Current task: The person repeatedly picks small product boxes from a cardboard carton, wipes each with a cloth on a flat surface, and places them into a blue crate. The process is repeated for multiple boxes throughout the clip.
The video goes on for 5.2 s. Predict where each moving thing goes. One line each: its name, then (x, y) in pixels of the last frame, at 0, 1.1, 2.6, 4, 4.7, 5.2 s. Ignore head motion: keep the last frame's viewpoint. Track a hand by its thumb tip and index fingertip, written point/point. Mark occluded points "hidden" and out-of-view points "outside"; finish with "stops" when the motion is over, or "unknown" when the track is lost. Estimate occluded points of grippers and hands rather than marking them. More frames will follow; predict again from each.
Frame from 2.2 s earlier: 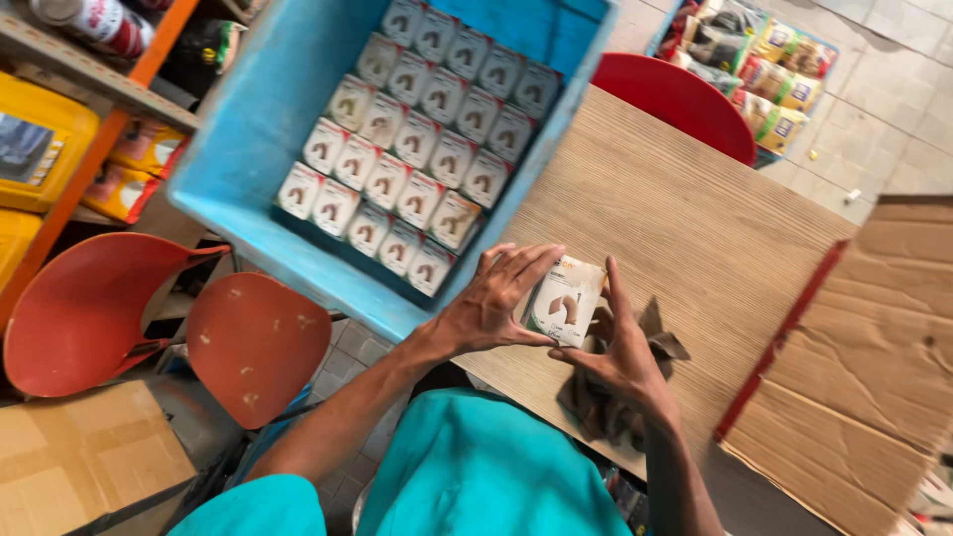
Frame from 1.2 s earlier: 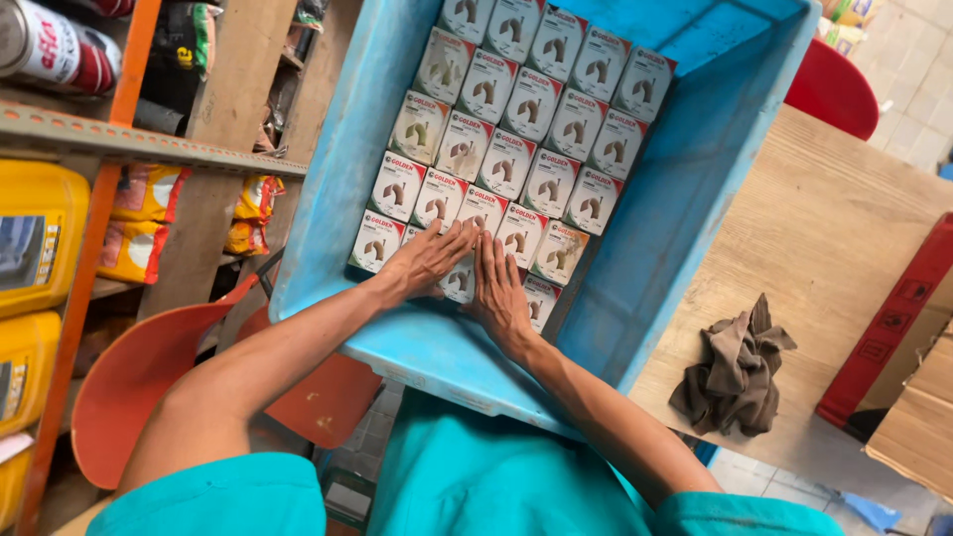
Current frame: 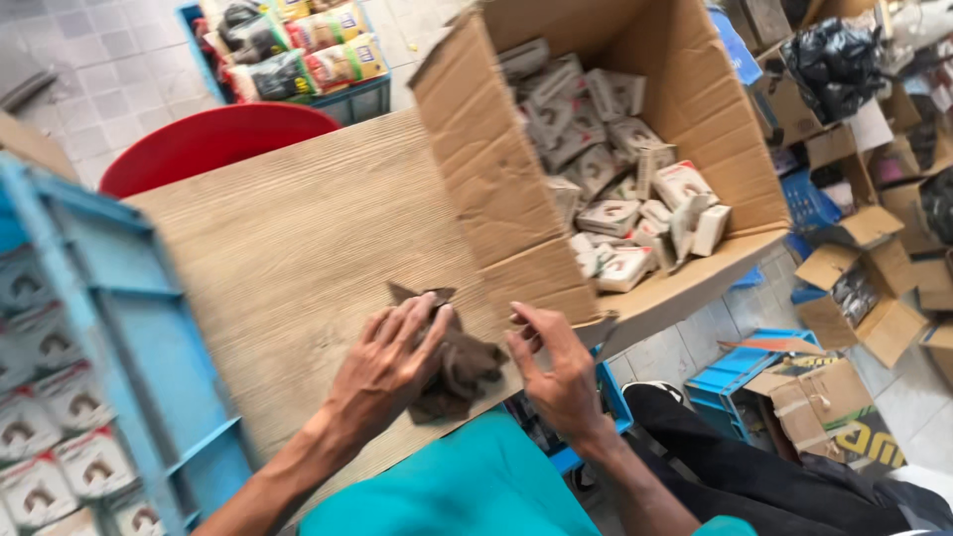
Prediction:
small white Golden product box: hidden hidden (605, 165) (368, 312) (336, 388) (329, 378)
dark brown cloth: (451, 362) (451, 362) (451, 362) (451, 362) (451, 362) (428, 361)
left hand: (440, 346)/(448, 314) (661, 203)/(662, 133) (581, 180)/(604, 134) (371, 358)/(339, 279) (344, 421)/(308, 368) (348, 410)/(301, 358)
right hand: (506, 334)/(510, 303) (645, 161)/(660, 131) (610, 197)/(619, 157) (390, 352)/(378, 262) (364, 411)/(341, 354) (390, 361)/(392, 352)

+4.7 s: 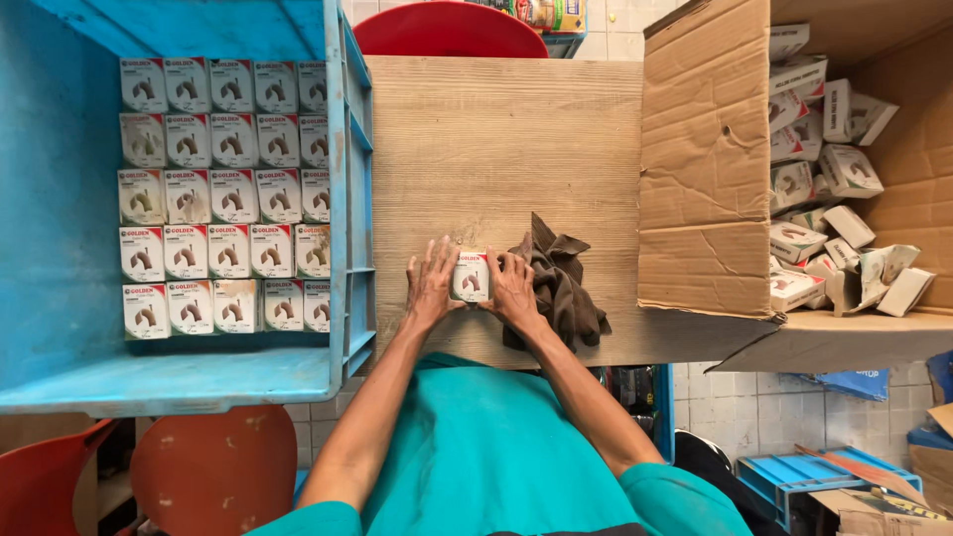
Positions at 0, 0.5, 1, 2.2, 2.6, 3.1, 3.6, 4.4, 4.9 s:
small white Golden product box: (471, 277) (469, 265) (469, 258) (459, 259) (459, 261) (474, 264) (488, 263) (466, 262) (469, 257)
dark brown cloth: (557, 290) (550, 294) (542, 283) (531, 274) (534, 277) (545, 293) (552, 286) (538, 278) (538, 280)
left hand: (464, 308)/(458, 248) (471, 300)/(455, 237) (464, 292)/(457, 242) (462, 290)/(456, 237) (460, 292)/(457, 238) (470, 290)/(463, 238) (488, 296)/(486, 236) (478, 294)/(466, 234) (475, 291)/(466, 232)
right hand: (482, 308)/(488, 250) (524, 275)/(530, 268) (491, 291)/(468, 272) (483, 287)/(459, 270) (484, 287)/(458, 272) (553, 261)/(542, 242) (521, 249)/(525, 241) (478, 270)/(462, 244) (488, 287)/(469, 268)

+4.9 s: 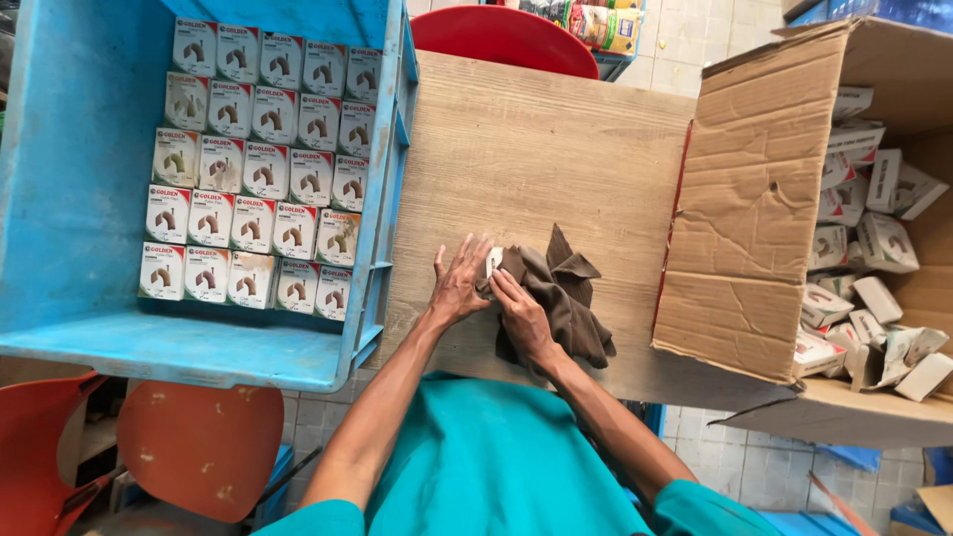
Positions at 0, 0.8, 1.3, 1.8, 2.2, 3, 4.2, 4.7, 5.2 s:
left hand: (490, 302)/(491, 243) (474, 308)/(476, 245) (470, 306)/(475, 250) (470, 298)/(476, 249) (471, 304)/(472, 250) (498, 309)/(504, 246) (495, 301)/(491, 242) (505, 303)/(506, 244) (498, 311)/(508, 251)
right hand: (505, 300)/(489, 279) (524, 284)/(520, 265) (493, 275)/(495, 258) (478, 292)/(466, 276) (492, 284)/(475, 261) (556, 303)/(543, 279) (517, 303)/(507, 281) (516, 278)/(512, 257) (526, 296)/(527, 274)

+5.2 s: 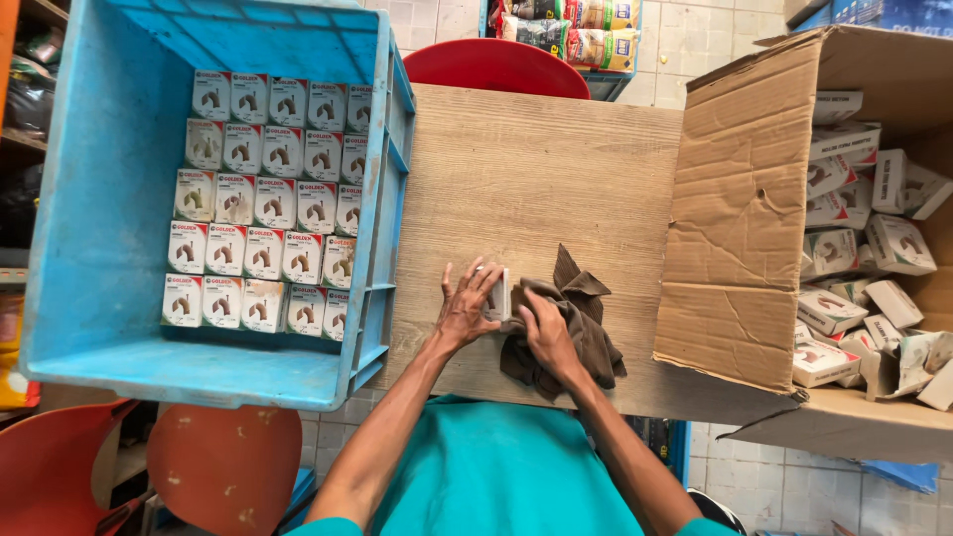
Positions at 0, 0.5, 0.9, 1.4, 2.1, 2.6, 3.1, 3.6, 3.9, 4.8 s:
small white Golden product box: (496, 293) (520, 282) (419, 279) (296, 308) (283, 301) (291, 309) stops
small white Golden product box: (831, 250) (831, 250) (831, 250) (831, 250) (831, 250) (831, 250) (831, 250) (831, 250) (831, 250) (940, 228)
left hand: (496, 326)/(503, 267) (508, 317)/(517, 248) (401, 321)/(390, 236) (264, 336)/(265, 278) (260, 320)/(263, 260) (266, 266)/(252, 207) (599, 324)/(628, 292) (850, 265)/(908, 253) (807, 234)/(852, 217) (870, 235)/outside
right hand: (523, 310)/(523, 289) (537, 300)/(550, 245) (431, 320)/(427, 229) (299, 311)/(304, 275) (282, 290)/(269, 254) (305, 271)/(306, 229) (643, 331)/(650, 303) (895, 329)/(928, 298) (853, 281)/(864, 259) (923, 265)/outside

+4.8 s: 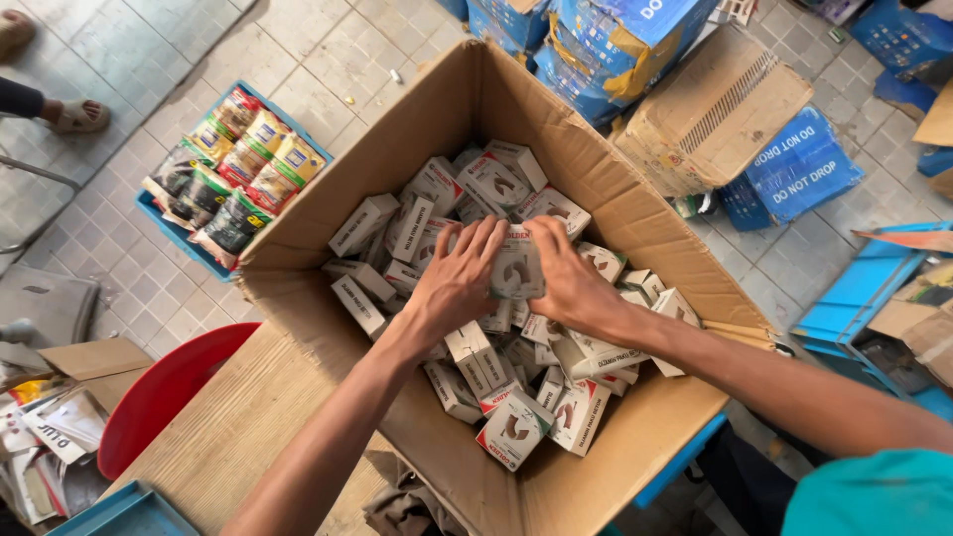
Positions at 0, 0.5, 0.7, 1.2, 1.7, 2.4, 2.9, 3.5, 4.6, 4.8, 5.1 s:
small white Golden product box: (515, 264) (448, 374) (365, 499) outside outside outside outside outside outside outside outside
dark brown cloth: (405, 503) (405, 503) (405, 503) (405, 503) (405, 503) outside outside outside outside outside outside
left hand: (487, 305)/(506, 226) (417, 397)/(423, 380) (358, 528)/(287, 511) outside outside outside outside outside outside outside outside
right hand: (536, 305)/(524, 228) (473, 395)/(454, 368) (401, 522)/(357, 475) outside outside outside outside outside outside outside outside

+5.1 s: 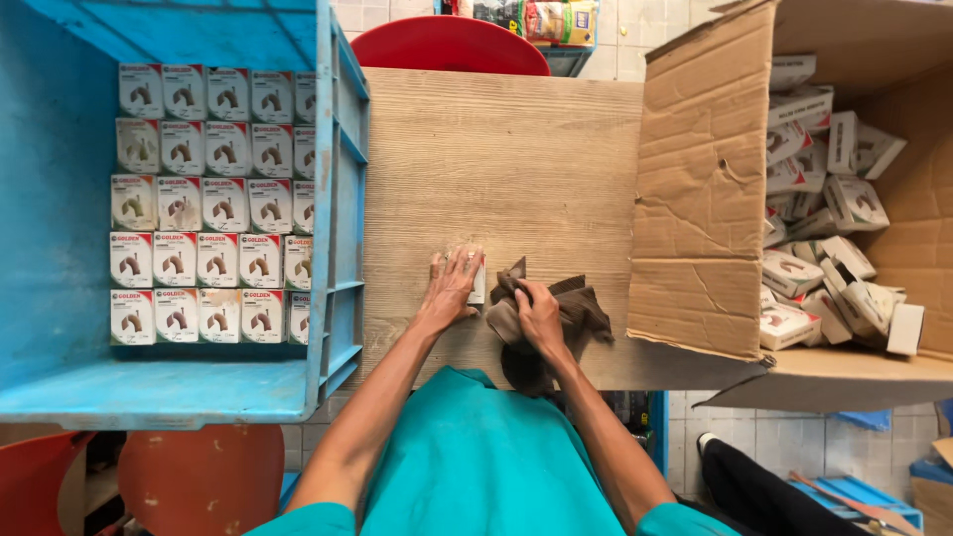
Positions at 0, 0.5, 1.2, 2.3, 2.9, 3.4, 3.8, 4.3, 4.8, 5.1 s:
dark brown cloth: (545, 323) (550, 318) (536, 315) (541, 307) (531, 296) (539, 299) (545, 300) (541, 302) (577, 306) (573, 299)
left hand: (474, 318)/(480, 250) (476, 306)/(475, 251) (476, 312)/(478, 253) (449, 316)/(445, 257) (446, 313)/(444, 258) (447, 314)/(445, 257) (448, 313)/(445, 257) (447, 313)/(446, 259) (470, 316)/(474, 257) (479, 315)/(482, 255)
right hand: (519, 289)/(516, 279) (484, 290)/(478, 267) (492, 281)/(481, 265) (510, 274)/(501, 247) (462, 303)/(449, 290) (477, 303)/(463, 300) (484, 291)/(470, 282) (466, 309)/(448, 296) (527, 293)/(520, 276) (503, 283)/(493, 257)

